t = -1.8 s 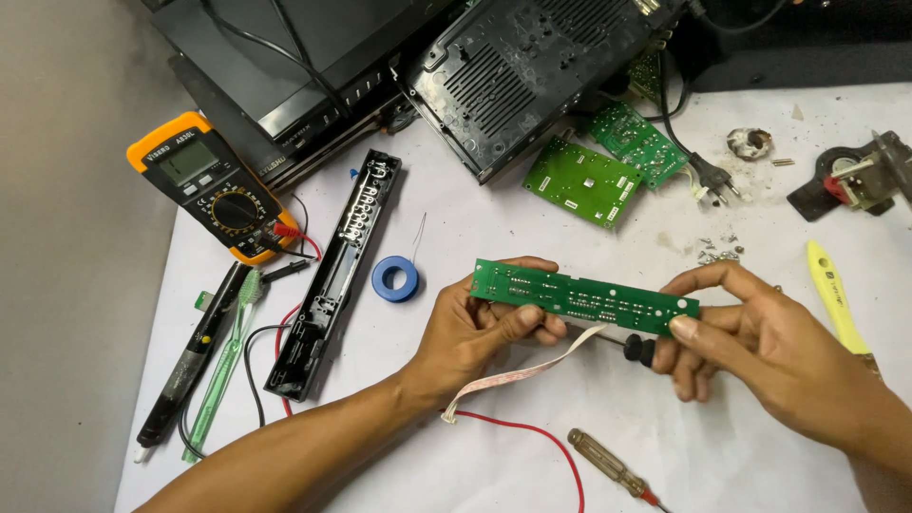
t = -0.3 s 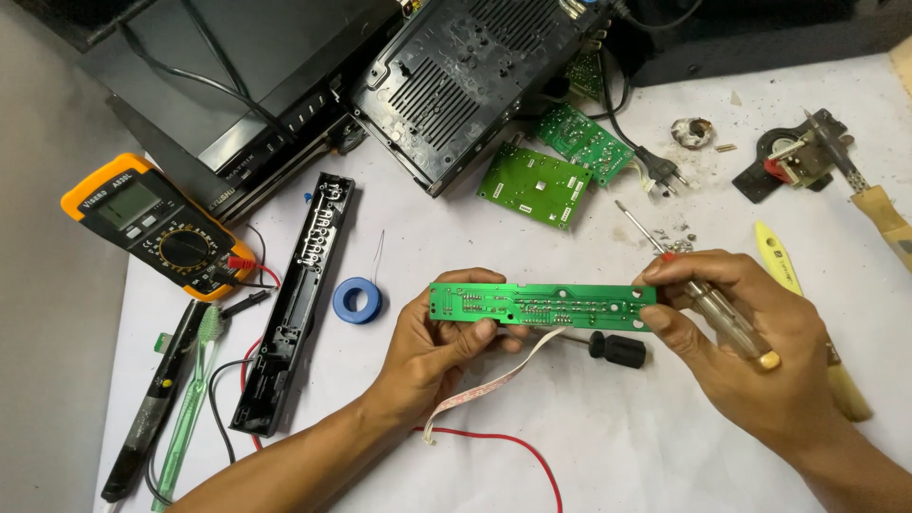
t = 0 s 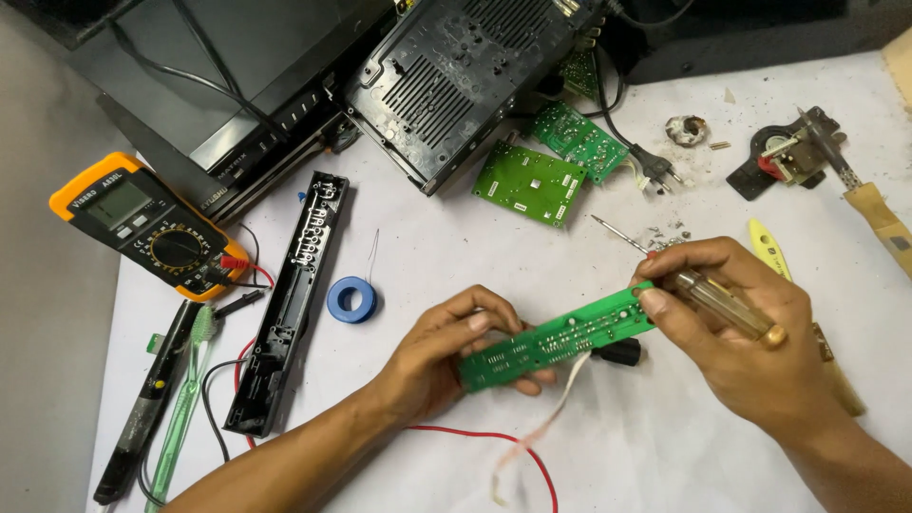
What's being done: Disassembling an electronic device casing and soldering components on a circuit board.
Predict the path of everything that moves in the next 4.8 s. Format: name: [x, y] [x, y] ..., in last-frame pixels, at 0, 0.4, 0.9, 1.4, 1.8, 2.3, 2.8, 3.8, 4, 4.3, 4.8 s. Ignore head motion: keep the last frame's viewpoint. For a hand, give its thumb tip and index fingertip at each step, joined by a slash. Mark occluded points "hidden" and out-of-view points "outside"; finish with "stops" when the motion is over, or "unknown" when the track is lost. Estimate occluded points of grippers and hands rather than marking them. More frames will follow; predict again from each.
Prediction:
long green circuit board with ribbon cable: [559, 339] [524, 371] [484, 342] [485, 338] [488, 338] [488, 340] [484, 338] [485, 340] [485, 339] [485, 341] [488, 345]
clear-handled screwdriver with red collar: [684, 281] [649, 291] [605, 330] [604, 319] [616, 321] [612, 333] [606, 335] [610, 338] [630, 306] [668, 288] [604, 231]
left hand: [488, 320]/[513, 331] [516, 332]/[568, 328] [487, 310]/[511, 291] [490, 305]/[507, 303] [493, 308]/[510, 310] [494, 311]/[513, 314] [491, 311]/[505, 319] [491, 308]/[509, 316] [491, 308]/[508, 313] [491, 309]/[510, 312] [505, 317]/[518, 318]
right hand: [646, 295]/[650, 274] [636, 307]/[616, 281] [586, 339]/[589, 313] [598, 335]/[589, 315] [621, 339]/[611, 310] [627, 375]/[588, 342] [600, 367]/[563, 321] [640, 380]/[587, 348] [629, 336]/[643, 292] [680, 294]/[696, 266] [577, 254]/[596, 232]

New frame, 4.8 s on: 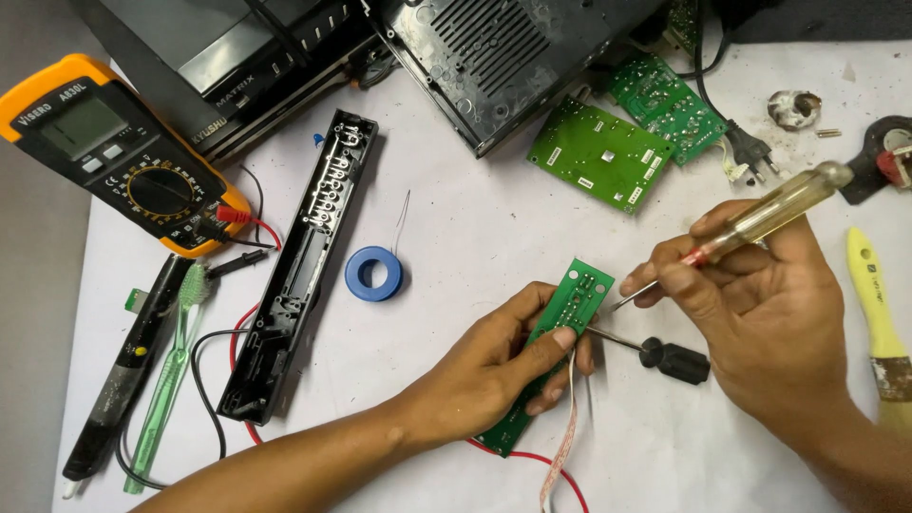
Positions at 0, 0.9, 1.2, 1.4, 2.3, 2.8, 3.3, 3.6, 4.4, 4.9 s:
clear-handled screwdriver with red collar: [724, 242] [694, 273] [687, 271] [690, 271] [680, 276] [679, 277] [689, 266] stops
right hand: [668, 260]/[698, 236] [632, 304]/[674, 269] [632, 301]/[673, 267] [630, 299]/[667, 270] [622, 306]/[659, 271] [622, 306]/[659, 272] [629, 296]/[669, 263] [627, 301]/[665, 263] stops

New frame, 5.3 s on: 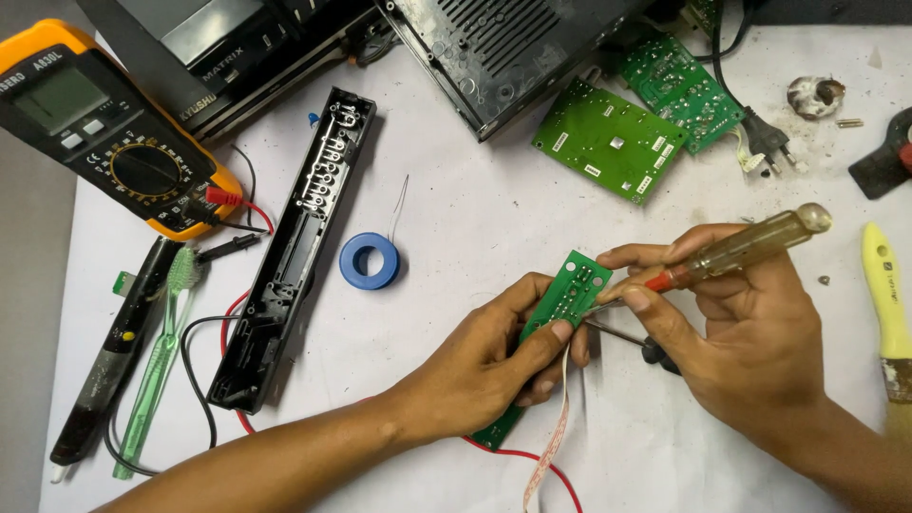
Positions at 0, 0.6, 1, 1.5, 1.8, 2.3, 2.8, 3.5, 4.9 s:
clear-handled screwdriver with red collar: [695, 268] [679, 278] [676, 278] [687, 276] [685, 274] [689, 276] [691, 294] [684, 300] [672, 310]
right hand: [634, 296]/[674, 260] [627, 303]/[659, 272] [624, 302]/[662, 270] [629, 300]/[672, 267] [628, 298]/[672, 265] [629, 299]/[669, 266] [624, 309]/[662, 286] [617, 311]/[642, 293] [619, 321]/[633, 299]

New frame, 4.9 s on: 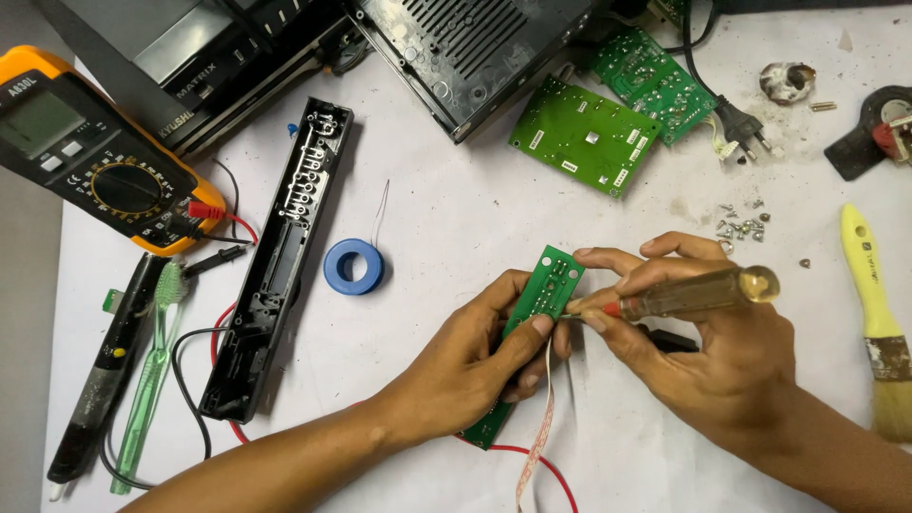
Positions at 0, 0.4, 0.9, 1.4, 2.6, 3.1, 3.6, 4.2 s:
clear-handled screwdriver with red collar: [650, 302] [667, 288] [664, 288] [662, 338] [666, 372] [660, 391] [660, 390] [652, 388]
right hand: [599, 315]/[611, 293] [613, 303]/[647, 265] [598, 303]/[645, 272] [597, 333]/[629, 340] [604, 357]/[633, 351] [599, 365]/[636, 383] [598, 367]/[641, 380] [598, 362]/[648, 381]

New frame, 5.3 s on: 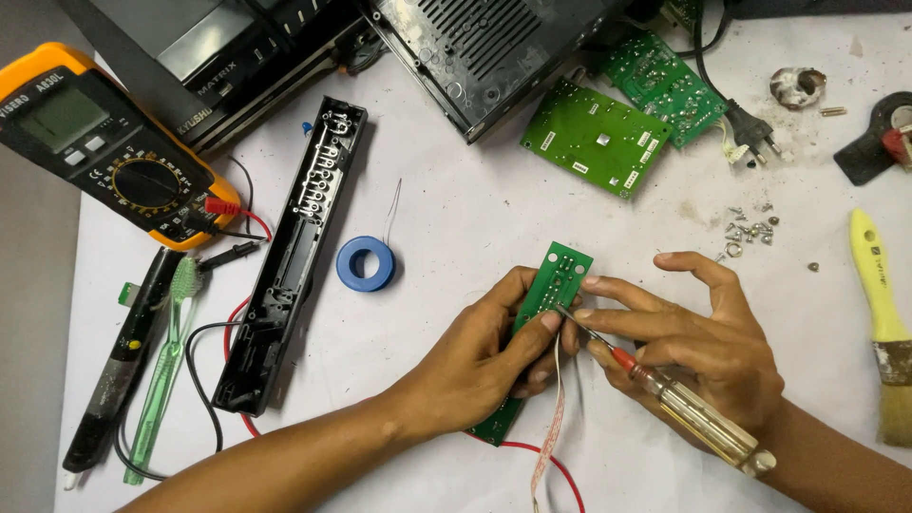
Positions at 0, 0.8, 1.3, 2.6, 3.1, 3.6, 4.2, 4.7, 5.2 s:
long green circuit board with ribbon cable: [530, 343] [535, 359] [534, 362] [535, 367] stops
clear-handled screwdriver with red collar: [656, 383] [707, 298] [706, 312] [702, 334] [709, 335] [698, 342] [701, 342] [707, 338] [707, 338]
left hand: [557, 315]/[570, 312] [572, 344]/[588, 319] [575, 352]/[594, 326] [575, 360]/[595, 334] [576, 368]/[597, 342] stops
right hand: [604, 358]/[641, 377] [646, 320]/[678, 289] [644, 337]/[673, 312] [635, 352]/[661, 365] [642, 357]/[666, 366] [631, 361]/[680, 367] [638, 361]/[690, 359] [643, 355]/[689, 362] [643, 354]/[692, 364]

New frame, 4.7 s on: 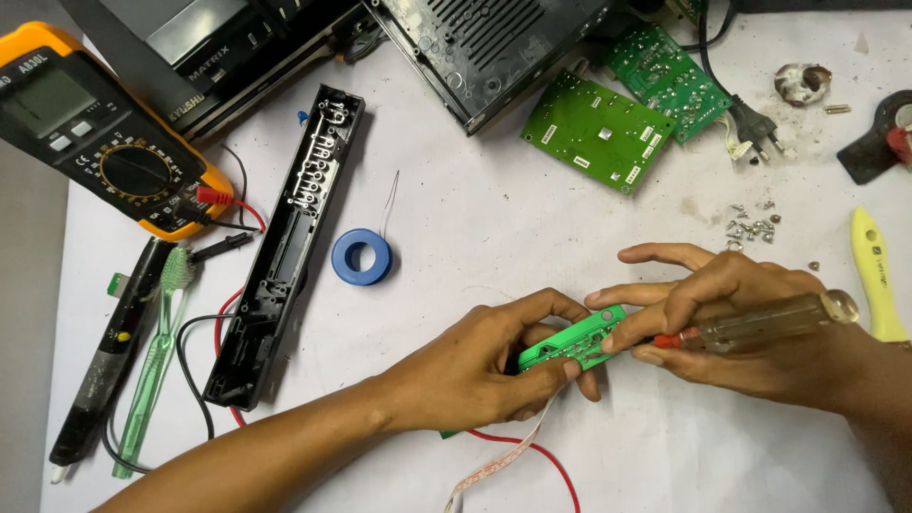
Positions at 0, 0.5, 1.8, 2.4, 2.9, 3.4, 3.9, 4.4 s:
clear-handled screwdriver with red collar: [710, 335] [710, 334] [706, 302] [707, 311] [714, 307] [717, 308] [719, 322] [715, 328]
left hand: [573, 368]/[597, 342] [576, 366]/[600, 339] [575, 343]/[583, 327] [577, 343]/[583, 323] [577, 344]/[584, 324] [577, 343]/[588, 325] stops
right hand: [644, 351]/[691, 359] [645, 350]/[694, 361] [628, 326]/[647, 311] [626, 336]/[614, 329] [633, 328]/[671, 320] [636, 327]/[675, 334] [639, 341]/[671, 349] [634, 339]/[619, 342]

